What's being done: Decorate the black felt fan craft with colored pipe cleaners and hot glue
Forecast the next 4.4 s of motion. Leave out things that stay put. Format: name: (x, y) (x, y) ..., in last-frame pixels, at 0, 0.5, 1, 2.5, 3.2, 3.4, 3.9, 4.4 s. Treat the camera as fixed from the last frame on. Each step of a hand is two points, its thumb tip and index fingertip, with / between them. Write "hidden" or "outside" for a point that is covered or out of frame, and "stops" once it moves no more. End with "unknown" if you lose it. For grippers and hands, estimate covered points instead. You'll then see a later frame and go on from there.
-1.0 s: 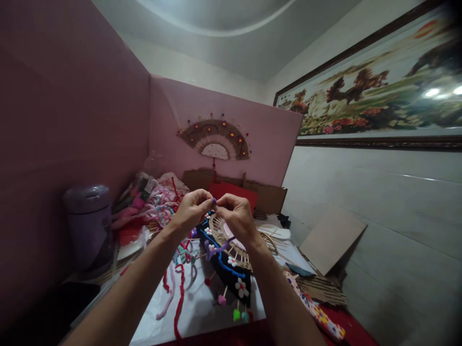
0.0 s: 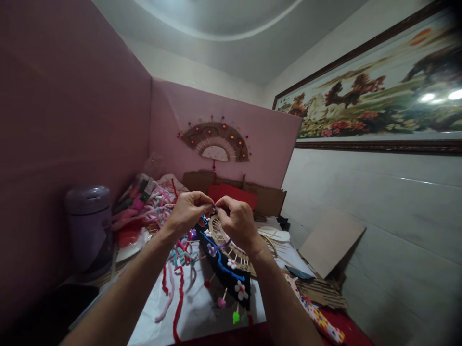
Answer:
purple pipe cleaner: (214, 206) (213, 204) (229, 249) (215, 207) (211, 202) (212, 203) (216, 205) (216, 201)
left hand: (215, 206)/(215, 206) (211, 204)/(211, 206) (212, 216)/(213, 215) (215, 206)/(216, 207) (212, 201)/(209, 204) (214, 215)/(214, 214) (224, 201)/(215, 209) (221, 199)/(218, 199)

